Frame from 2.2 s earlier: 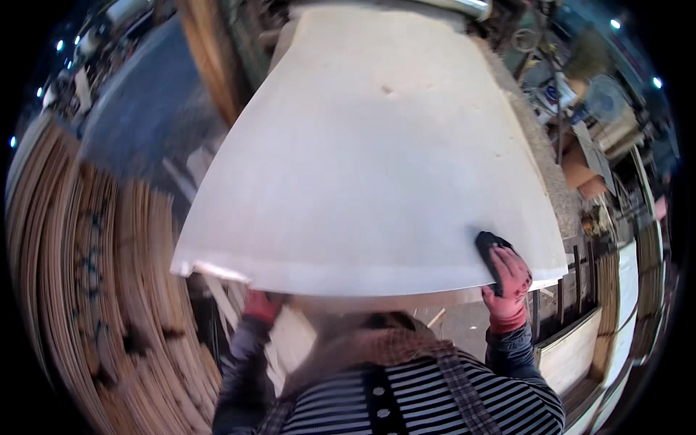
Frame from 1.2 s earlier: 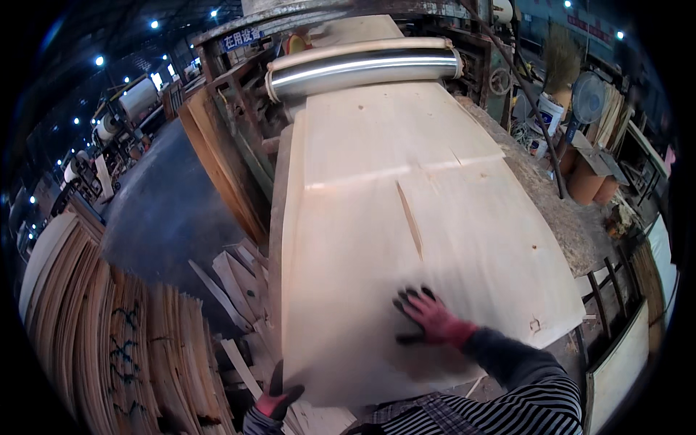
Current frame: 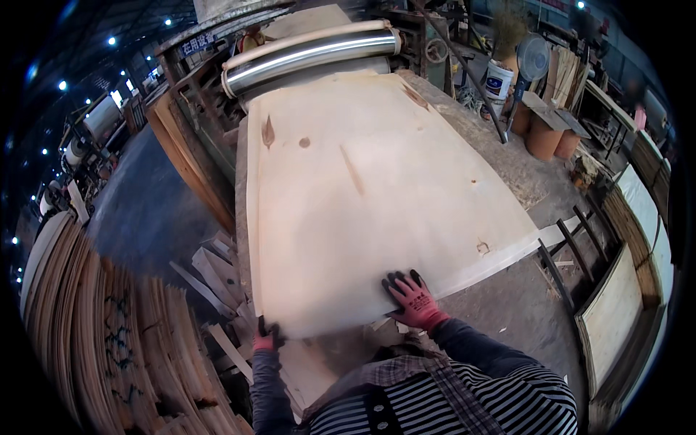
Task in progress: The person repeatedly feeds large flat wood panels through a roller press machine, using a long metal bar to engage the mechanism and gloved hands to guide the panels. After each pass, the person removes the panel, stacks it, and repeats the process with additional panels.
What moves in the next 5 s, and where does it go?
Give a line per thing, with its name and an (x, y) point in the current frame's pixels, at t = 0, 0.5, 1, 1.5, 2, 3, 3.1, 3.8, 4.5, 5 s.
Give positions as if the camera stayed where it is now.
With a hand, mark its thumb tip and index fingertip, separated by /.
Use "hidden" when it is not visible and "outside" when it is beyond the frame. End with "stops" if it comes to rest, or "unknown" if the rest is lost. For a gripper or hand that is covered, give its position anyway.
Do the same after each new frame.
veneer sheets with dark knots and a split: (364, 185) (371, 177) (373, 168) (367, 170) (365, 181) (426, 172) (426, 172) hidden hidden hidden
left hand: (277, 326)/(262, 314) (255, 335)/(240, 329) (277, 320)/(257, 331) (279, 285)/(299, 271) (259, 278)/(268, 267) (476, 297)/(477, 307) (493, 283)/(494, 294) (588, 315)/(580, 308) (593, 310)/(586, 305) (596, 309)/(589, 309)
right hand: (393, 314)/(391, 286) (453, 291)/(450, 267) (446, 275)/(450, 243) (483, 226)/(469, 219) (478, 216)/(471, 211) (599, 329)/(596, 323) (602, 329)/(599, 325) (585, 340)/(585, 346) stops

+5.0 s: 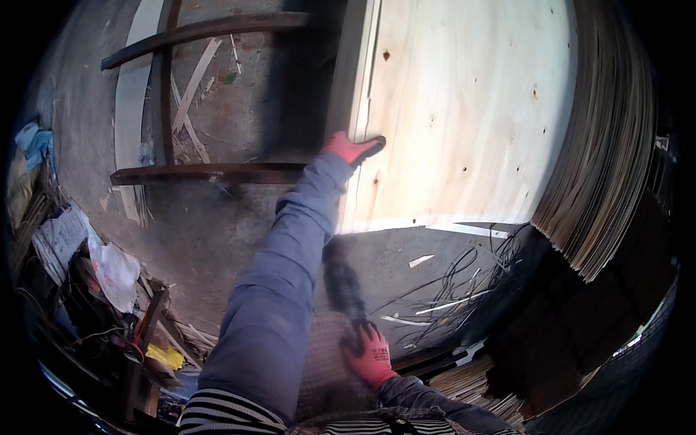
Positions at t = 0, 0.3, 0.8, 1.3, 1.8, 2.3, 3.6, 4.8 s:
bundle of veneer sheets: (462, 92) (505, 87) (488, 116) (418, 170) (426, 176) (408, 164) outside outside
left hand: (385, 148)/(359, 144) (463, 179)/(436, 162) (375, 282)/(350, 264) (131, 204)/(130, 192) (141, 185)/(130, 178) (149, 185)/(141, 177) outside outside
right hand: (347, 348)/(362, 324) (348, 351)/(362, 326) (444, 318)/(448, 305) (449, 251)/(459, 245) (444, 292)/(443, 275) (437, 247)/(430, 235) outside outside

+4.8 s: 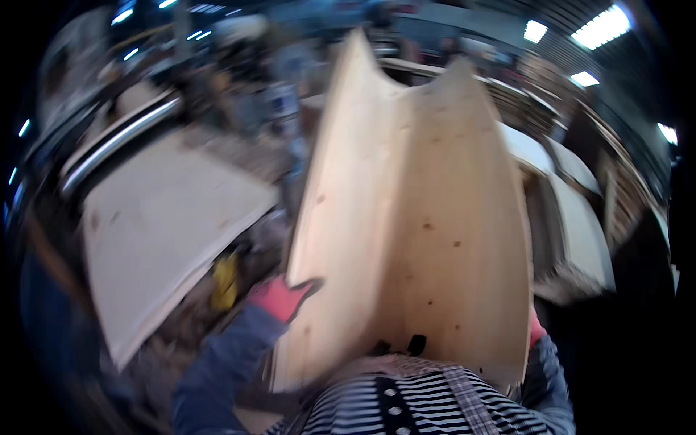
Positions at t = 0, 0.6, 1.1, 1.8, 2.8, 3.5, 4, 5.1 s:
bundle of veneer sheets: (413, 223) (192, 212) (132, 236) (133, 257) (127, 260) (152, 272) (133, 315) (143, 277)
knotty veneer sheet: hidden hidden hidden hidden hidden (83, 259) (73, 218) (117, 213)
left hand: (308, 287)/(285, 286) (123, 341)/(116, 338) (131, 376)/(118, 378) (109, 367)/(105, 361) (121, 355)/(109, 351) (86, 327)/(84, 314) (118, 356)/(105, 353) (121, 363)/(114, 366)
right hand: (501, 293)/(487, 292) (361, 248)/(353, 256) (292, 165)/(295, 154) (218, 293)/(212, 269) (204, 262)/(201, 245) (192, 296)/(180, 267) (153, 259)/(144, 238) (156, 243)/(145, 229)

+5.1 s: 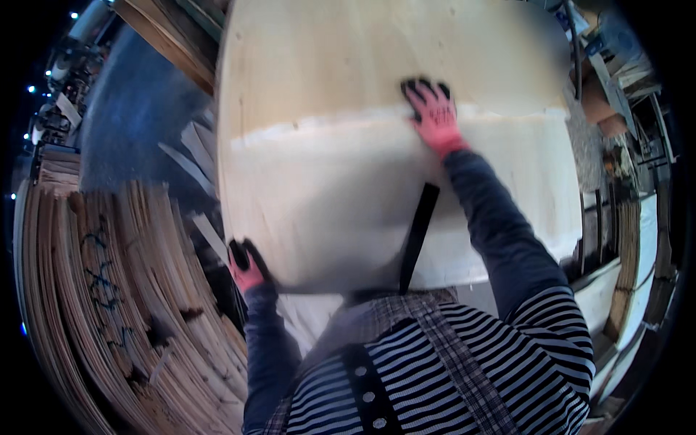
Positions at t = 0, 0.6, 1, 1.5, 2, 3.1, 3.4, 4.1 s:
bundle of veneer sheets: (381, 201) (359, 220) (361, 238) (361, 238) (361, 238) hidden hidden hidden
knotty veneer sheet: (381, 43) (351, 106) (369, 15) outside outside outside hidden hidden
plain pale veneer sheet: hidden hidden hidden hidden hidden (366, 71) (340, 109) (307, 33)
left hand: (247, 251)/(231, 246) (219, 246)/(214, 234) (227, 251)/(221, 239) (231, 252)/(222, 246) (242, 241)/(235, 242) (248, 248)/(238, 239) (230, 266)/(245, 251) (238, 268)/(230, 251)
right hand: (412, 119)/(407, 87) (415, 99)/(408, 76) (433, 172)/(428, 141) (406, 199)/(401, 170) (408, 185)/(405, 157) (393, 230)/(390, 189) (421, 281)/(437, 244) (410, 205)/(403, 162)

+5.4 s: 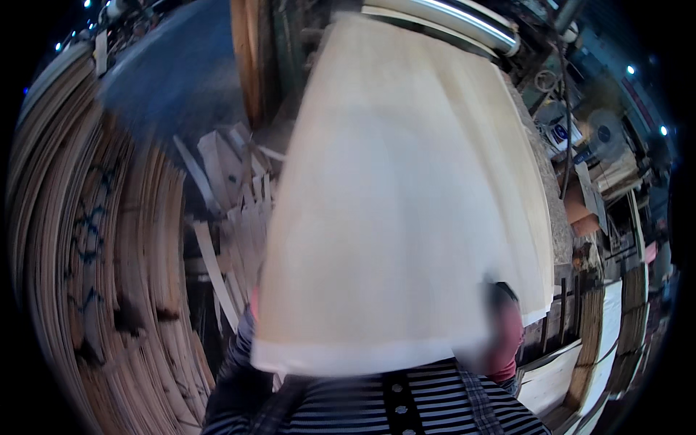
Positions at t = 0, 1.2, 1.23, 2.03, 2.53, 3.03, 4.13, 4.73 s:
plain cream veneer sheet: (397, 179) (428, 55) (428, 55) hidden hidden hidden hidden hidden
streaked veneer sheet: hidden (426, 173) (435, 181) (443, 68) (429, 50) (429, 50) hidden hidden
pale veneer sheet with brown patches: hidden hidden hidden (418, 228) (432, 165) (437, 202) (455, 55) (455, 55)
tan veneer sheet with red knots: hidden hidden hidden hidden hidden (322, 219) (435, 158) (410, 195)
left hand: (316, 272)/(301, 241) (370, 278)/(353, 223) (387, 279)/(367, 219) (314, 267)/(293, 246) (312, 254)/(312, 254) (387, 286)/(392, 263) (310, 254)/(290, 236) (380, 257)/(387, 243)
right hand: (478, 325)/(488, 302) (425, 326)/(442, 292) (425, 328)/(444, 296) (445, 189)/(454, 162) (410, 237)/(422, 200) (488, 327)/(500, 301) (415, 192)/(424, 163) (419, 317)/(439, 286)

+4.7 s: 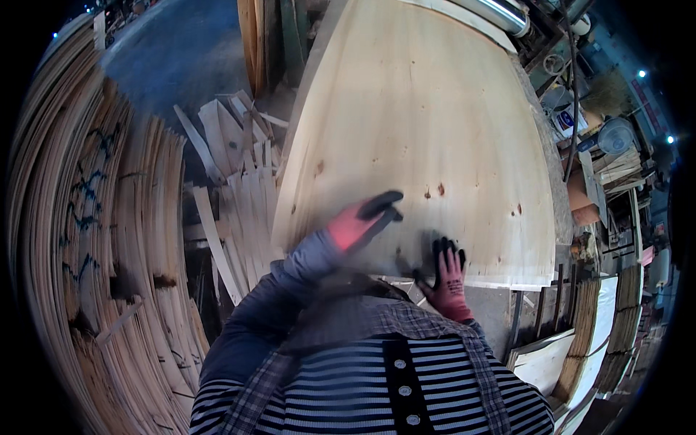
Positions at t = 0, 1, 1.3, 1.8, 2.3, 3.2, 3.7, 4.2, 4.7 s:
tan veneer sheet with red knots: (419, 136) (470, 33) (466, 0) (466, 0) hidden hidden hidden hidden hidden
tan veneer sheet with small knots: hidden (415, 167) (435, 114) (450, 127) (444, 87) (441, 14) hidden hidden hidden
streaked veneer sheet with brown knots: hidden hidden hidden hidden (484, 257) (429, 129) (419, 113) (444, 35) (442, 9)
veneer sheet with dark grain marks: hidden hidden hidden hidden hidden hidden hidden (415, 193) (420, 136)
left hand: (383, 212)/(390, 198) (304, 240)/(283, 214) (304, 217)/(298, 207) (331, 183)/(350, 177) (310, 204)/(304, 186) (316, 195)/(314, 180) (306, 215)/(293, 197) (301, 224)/(280, 201) (333, 221)/(321, 181)
right hand: (419, 283)/(442, 251) (433, 88)/(450, 82) (419, 197)/(429, 166) (432, 279)/(454, 248) (423, 196)/(443, 179) (422, 292)/(438, 257) (484, 269)/(494, 247) (449, 137)/(453, 115) (416, 232)/(427, 199)

